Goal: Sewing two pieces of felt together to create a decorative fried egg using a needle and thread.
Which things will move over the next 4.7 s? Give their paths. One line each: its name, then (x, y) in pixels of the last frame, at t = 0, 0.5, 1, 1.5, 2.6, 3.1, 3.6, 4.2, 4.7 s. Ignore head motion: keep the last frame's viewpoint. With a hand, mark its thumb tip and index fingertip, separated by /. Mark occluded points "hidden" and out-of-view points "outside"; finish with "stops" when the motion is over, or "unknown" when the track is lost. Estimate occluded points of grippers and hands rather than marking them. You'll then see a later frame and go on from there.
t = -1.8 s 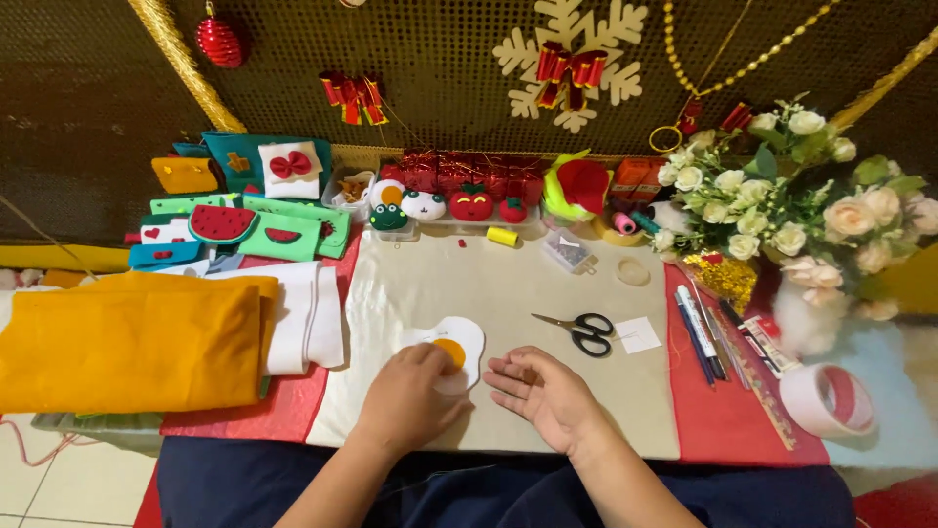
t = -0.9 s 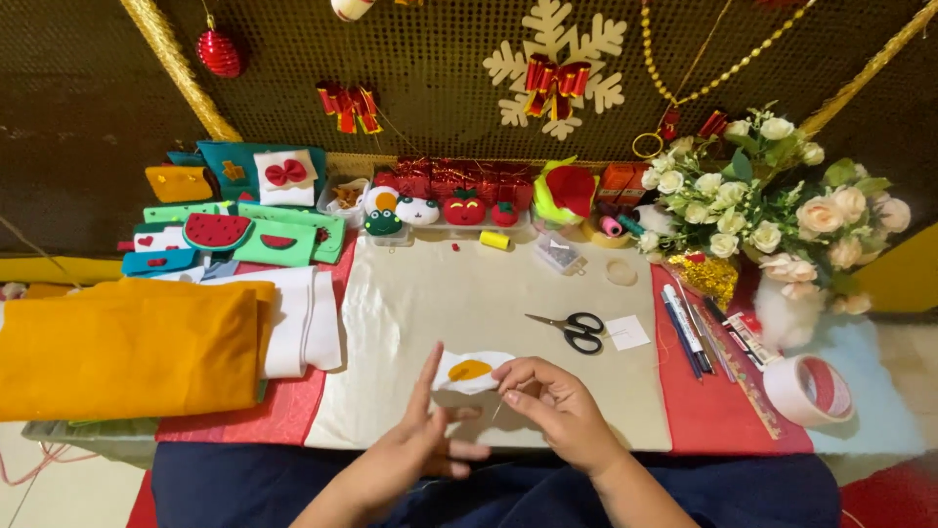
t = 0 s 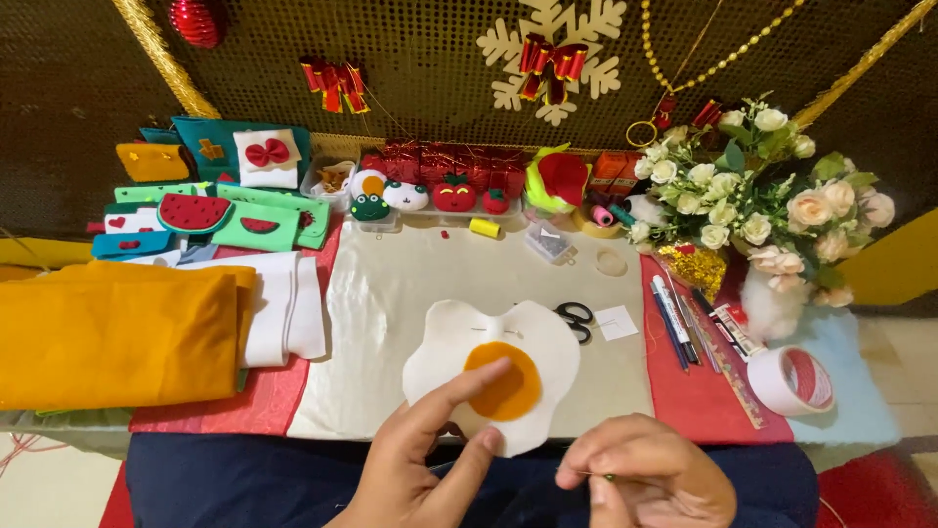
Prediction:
white and orange felt fried egg: (495, 375) (494, 384) (498, 399) (488, 395) (493, 401) (493, 414) (493, 411) (493, 401) (496, 401)
pin with dark green head: (595, 474) (549, 467) (525, 466) (536, 446) hidden hidden hidden hidden hidden
left hand: (493, 431)/(503, 364) (504, 449)/(498, 379) (510, 456)/(512, 403) (496, 449)/(504, 397) (512, 465)/(505, 398) (528, 482)/(527, 424) (521, 478)/(524, 421) (509, 461)/(513, 396) (515, 465)/(515, 396)
right hand: (597, 473)/(595, 461) outside/(596, 476) (551, 513)/(551, 484) (540, 444)/(548, 445) (544, 424)/(547, 442) (552, 417)/(542, 435) (548, 427)/(546, 493) (546, 446)/(539, 471) (553, 454)/(540, 467)

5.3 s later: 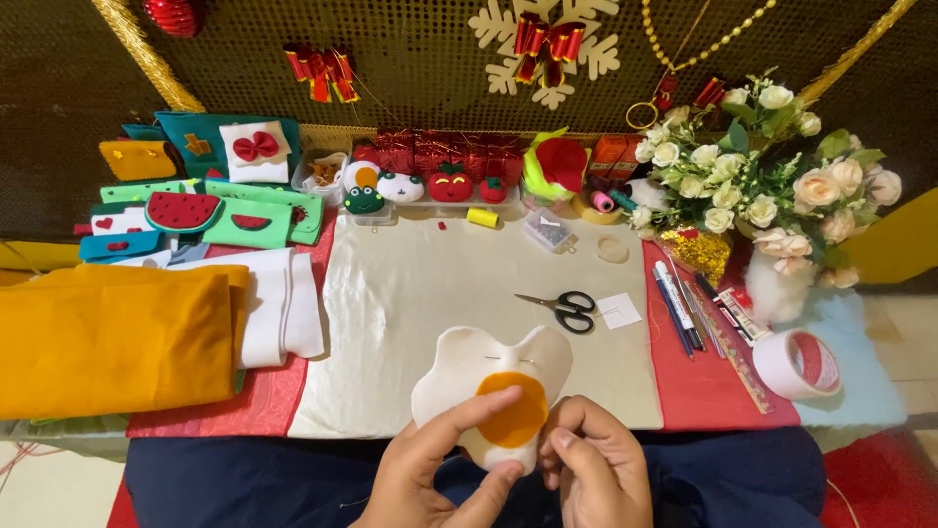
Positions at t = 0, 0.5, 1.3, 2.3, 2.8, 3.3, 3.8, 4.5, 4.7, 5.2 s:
white and orange felt fried egg: (497, 397) (494, 398) (492, 398) (498, 400) (497, 417) (517, 436) (512, 442) (524, 422) (529, 419) (520, 422)
pin with dark green head: hidden hidden hidden (532, 449) (528, 457) (539, 464) (527, 485) (542, 465) (547, 465) (535, 457)
left hand: (516, 463)/(511, 390) (517, 465)/(509, 395) (514, 464)/(510, 391) (524, 467)/(515, 395) (483, 430)/(412, 332) (473, 410)/(500, 407) (466, 400)/(476, 404) (464, 392)/(468, 394) (467, 404)/(467, 384) (456, 393)/(460, 396)
right hand: (558, 434)/(554, 457) (554, 440)/(541, 459) (545, 434)/(543, 471) (536, 440)/(543, 393) (551, 451)/(554, 373) (564, 436)/(590, 439) (557, 429)/(587, 396) (594, 402)/(624, 369) (597, 400)/(634, 365) (590, 404)/(629, 367)

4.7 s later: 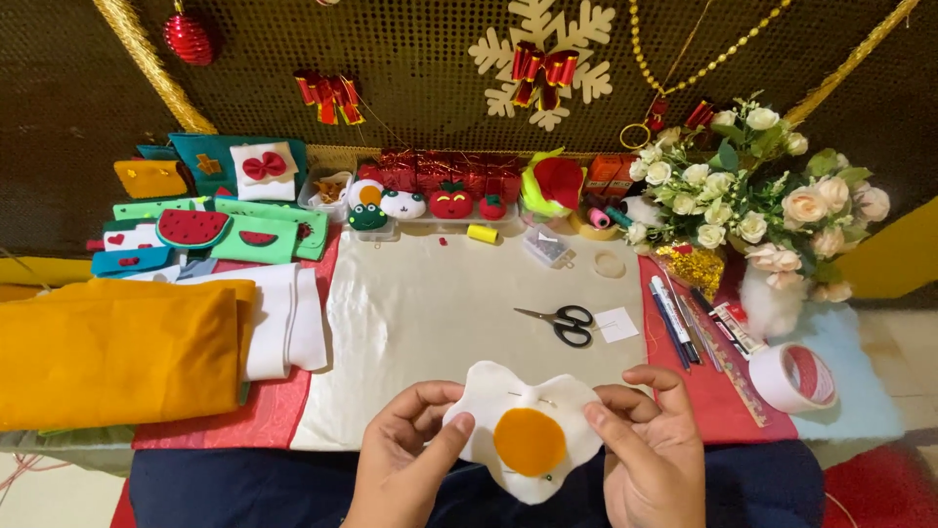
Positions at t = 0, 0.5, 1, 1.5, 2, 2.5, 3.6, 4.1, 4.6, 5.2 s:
white and orange felt fried egg: (528, 431) (519, 435) (524, 431) (520, 435) (518, 435) (510, 435) (444, 395) (447, 399) (449, 399) (493, 453)
pin with dark green head: (545, 477) (534, 470) (538, 466) (534, 470) (530, 468) (522, 470) (456, 431) (460, 436) (461, 437) hidden
left hand: (467, 417)/(467, 396) (456, 406)/(460, 409) (463, 405)/(464, 411) (462, 406)/(462, 413) (457, 409)/(457, 413) (449, 403)/(449, 409) (421, 407)/(416, 390) (425, 408)/(432, 372) (426, 400)/(427, 382) (478, 432)/(481, 413)
right hand: (594, 413)/(630, 378) (587, 416)/(625, 380) (597, 413)/(628, 380) (589, 415)/(619, 379) (586, 418)/(614, 386) (575, 417)/(600, 388) (621, 337)/(611, 318) (611, 333)/(602, 322) (629, 333)/(628, 332) (653, 424)/(647, 417)

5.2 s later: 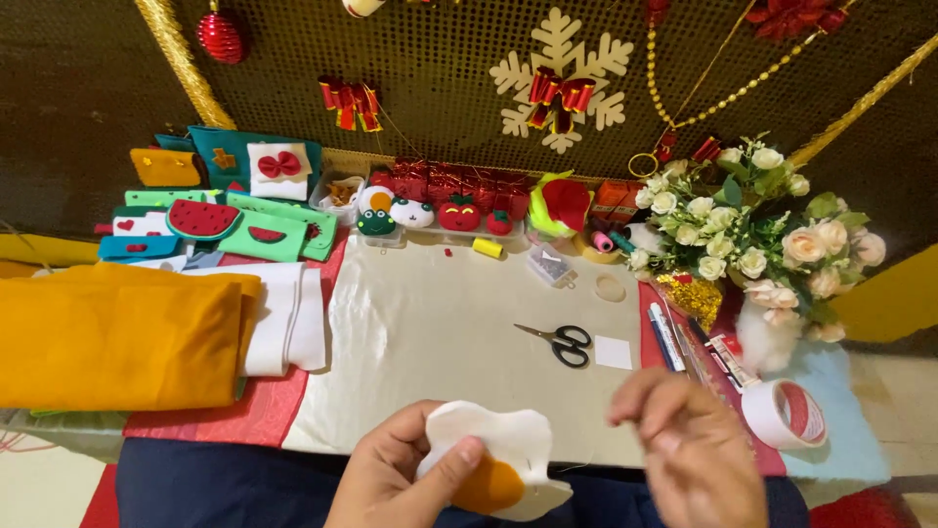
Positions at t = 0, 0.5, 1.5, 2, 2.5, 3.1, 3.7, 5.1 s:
white and orange felt fried egg: (491, 465) (492, 477) (537, 454) (517, 495) outside outside outside outside
sewing needle with yellow thread: hidden hidden hidden (581, 471) (611, 508) outside hidden outside
left hand: (477, 443)/(481, 424) (476, 450)/(490, 447) (471, 446)/(480, 444) (510, 457)/(509, 460) outside/(550, 523) outside outside outside
right hand: (652, 447)/(647, 439) (546, 479)/(547, 481) (595, 453)/(597, 447) (602, 493)/(596, 483) (619, 491)/(613, 478) outside outside outside

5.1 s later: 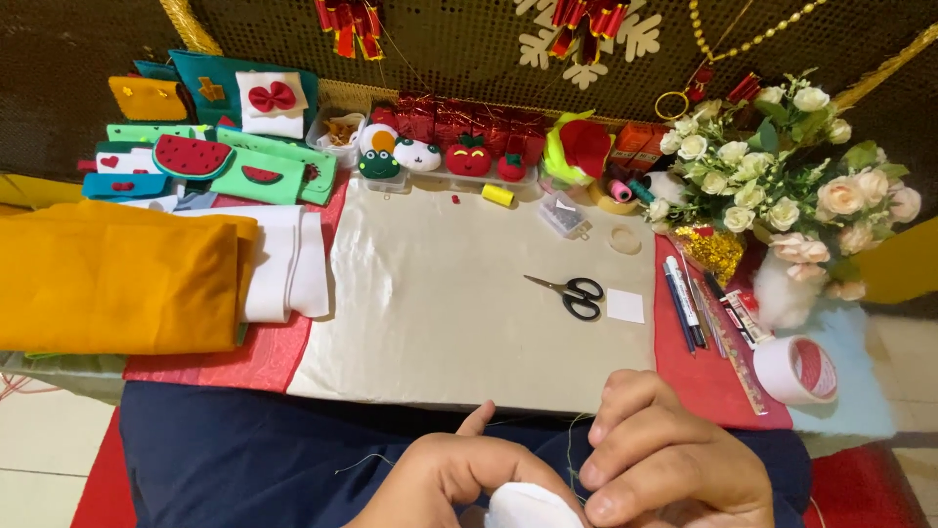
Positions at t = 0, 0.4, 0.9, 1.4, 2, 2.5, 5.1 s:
white and orange felt fried egg: (532, 507) (532, 503) (537, 503) (536, 503) (531, 502) (535, 501) (350, 383)
sewing needle with yellow thread: (583, 502) (598, 510) (599, 513) (592, 503) (584, 491) (584, 488) (744, 510)
left hand: outside/(570, 525) outside/(566, 514) outside/(569, 514) outside/(564, 513) (563, 518)/(557, 505) (572, 511)/(566, 492) (351, 352)/(352, 376)
right hand: (634, 522)/(598, 511) (624, 499)/(605, 483) (627, 499)/(607, 487) (617, 515)/(595, 504) (634, 490)/(612, 437) (639, 507)/(603, 496) (741, 520)/(756, 526)

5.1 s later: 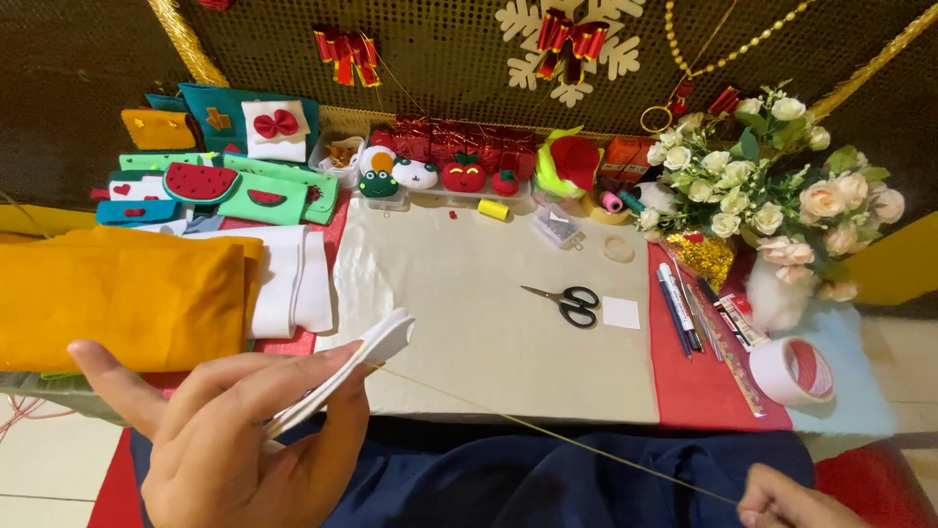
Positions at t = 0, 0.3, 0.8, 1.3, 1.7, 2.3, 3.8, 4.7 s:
white and orange felt fried egg: (344, 374) (349, 381) (370, 387) (454, 425) outside outside (532, 487) (541, 486)
sewing needle with yellow thread: (743, 507) hidden hidden hidden hidden hidden hidden (576, 520)
left hand: (345, 346)/(346, 366) (350, 354)/(351, 375) (379, 372)/(371, 383) (464, 421)/(466, 425) outside outside (550, 454)/(546, 488) (550, 488)/(571, 500)

